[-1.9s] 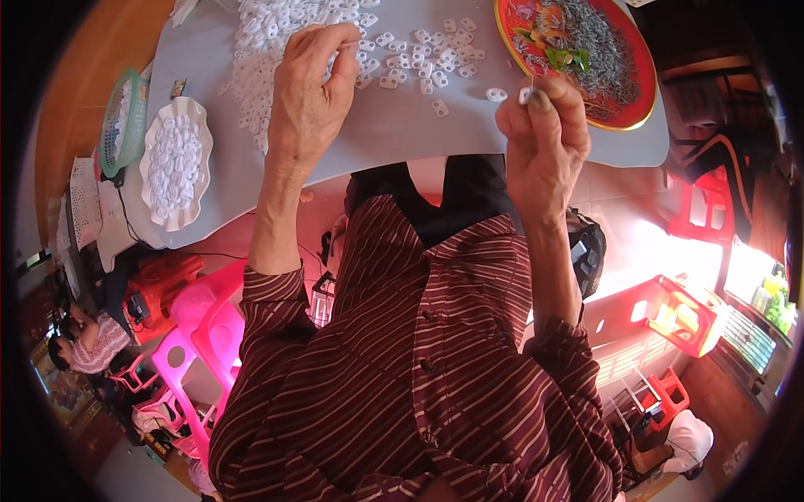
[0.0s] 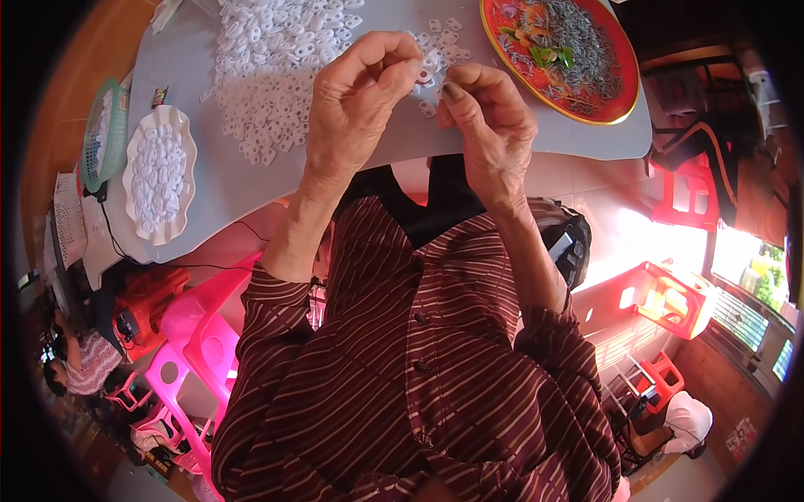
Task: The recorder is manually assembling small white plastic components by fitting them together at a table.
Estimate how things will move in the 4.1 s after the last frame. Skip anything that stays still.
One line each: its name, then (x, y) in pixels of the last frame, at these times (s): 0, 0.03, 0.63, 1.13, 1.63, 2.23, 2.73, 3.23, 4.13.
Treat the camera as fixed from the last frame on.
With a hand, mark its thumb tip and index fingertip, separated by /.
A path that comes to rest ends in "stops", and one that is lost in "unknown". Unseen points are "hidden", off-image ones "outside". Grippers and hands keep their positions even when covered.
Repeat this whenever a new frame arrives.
white plastic two-hole piece: (436, 85) (437, 85) (433, 82) (441, 79) (428, 93) (425, 99) (430, 91) (433, 95) hidden
left hand: (413, 66)/(417, 56) (413, 66)/(418, 56) (414, 62)/(424, 57) (428, 66)/(428, 64) (423, 65)/(421, 75) (418, 75)/(416, 79) (420, 74)/(422, 77) (423, 78)/(415, 106) (391, 96)/(397, 104)
right hand: (449, 93)/(450, 78) (450, 92)/(449, 77) (447, 93)/(450, 74) (446, 93)/(450, 73) (423, 103)/(437, 67) (414, 109)/(430, 77) (420, 100)/(431, 82) (422, 102)/(431, 92) outside

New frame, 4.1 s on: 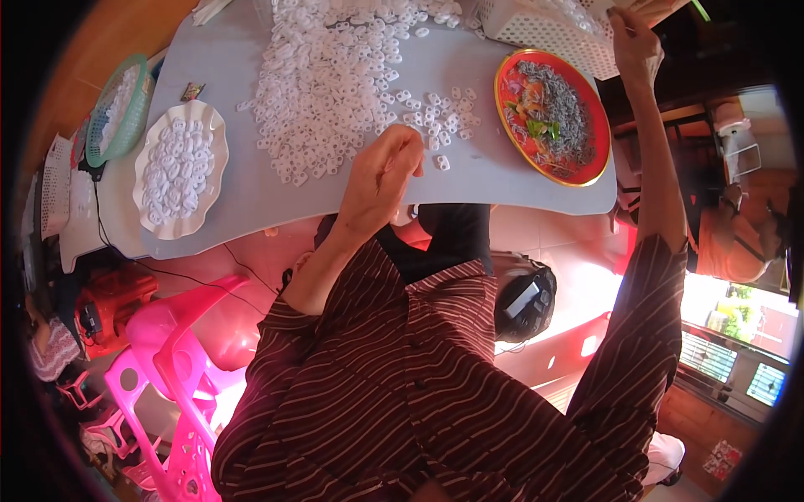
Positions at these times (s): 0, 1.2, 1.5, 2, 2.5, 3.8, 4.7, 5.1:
white plastic two-hole piece: hidden hidden hidden (419, 123) (425, 119) (429, 138) (446, 144) (445, 147)
left hand: (418, 148)/(418, 155) (378, 126)/(390, 125) (390, 127)/(399, 133) (415, 121)/(413, 126) (409, 115)/(423, 131) (427, 141)/(430, 138) (438, 147)/(441, 150) (442, 150)/(442, 151)
right hand: (618, 15)/(619, 13) (414, 88)/(406, 79) (412, 91)/(406, 87) (423, 114)/(418, 115) (435, 118)/(428, 110) (463, 145)/(462, 140) (462, 135)/(457, 122) (460, 138)/(452, 127)

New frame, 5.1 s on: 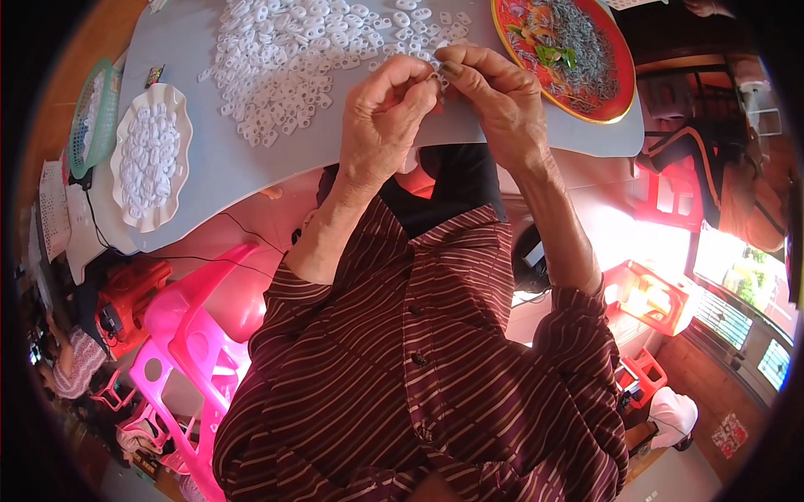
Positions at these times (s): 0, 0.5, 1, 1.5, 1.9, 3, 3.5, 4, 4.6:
white plastic two-hole piece: (437, 79) (438, 80) (439, 82) (438, 82) (436, 72) (449, 61) (461, 61) (466, 66) (457, 57)
white plastic oval piece: hidden hidden hidden hidden hidden (425, 10) (433, 56) (458, 59) (449, 51)
left hand: (433, 82)/(434, 84) (438, 87)/(434, 87) (434, 91)/(435, 94) (436, 88)/(437, 91) (431, 80)/(433, 79) (430, 14)/(426, 5) (423, 62)/(426, 47) (452, 62)/(451, 56) (443, 46)/(446, 37)
right hand: (455, 66)/(444, 56) (447, 70)/(443, 76) (443, 70)/(439, 73) (457, 58)/(443, 70) (444, 68)/(439, 74) (452, 68)/(448, 68) (469, 60)/(458, 52) (476, 68)/(470, 56) (468, 65)/(460, 46)

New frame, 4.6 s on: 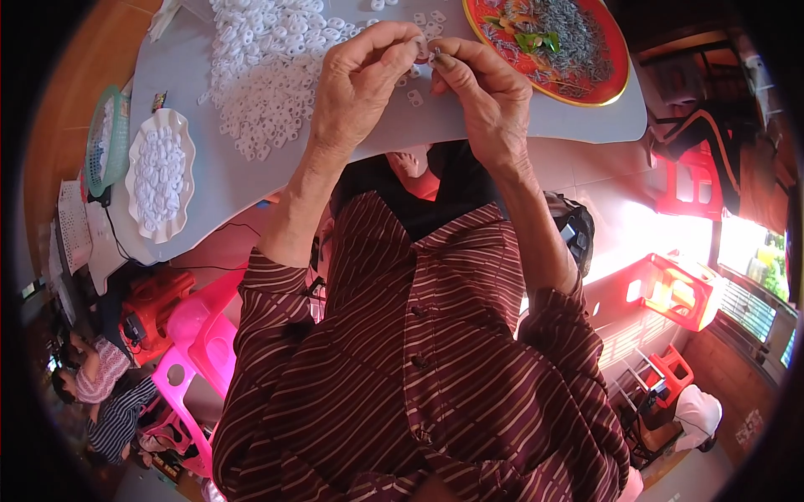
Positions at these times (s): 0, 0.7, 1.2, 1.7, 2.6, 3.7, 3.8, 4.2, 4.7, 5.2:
white plastic oval piece: (422, 51) (421, 47) (426, 48) (429, 46) (427, 67) hidden hidden hidden hidden hidden
left hand: (414, 48)/(419, 38) (409, 40)/(415, 32) (417, 40)/(419, 31) (421, 38)/(424, 38) (415, 60)/(413, 63) (383, 50)/(394, 78) (371, 52)/(385, 83) (340, 48)/(364, 79) (358, 50)/(377, 77) (366, 46)/(379, 79)
right hand: (441, 62)/(432, 45) (439, 62)/(442, 39) (442, 63)/(447, 37) (444, 62)/(447, 38) (412, 87)/(425, 61) outside outside outside (433, 8)/(427, 6) (430, 14)/(421, 17)

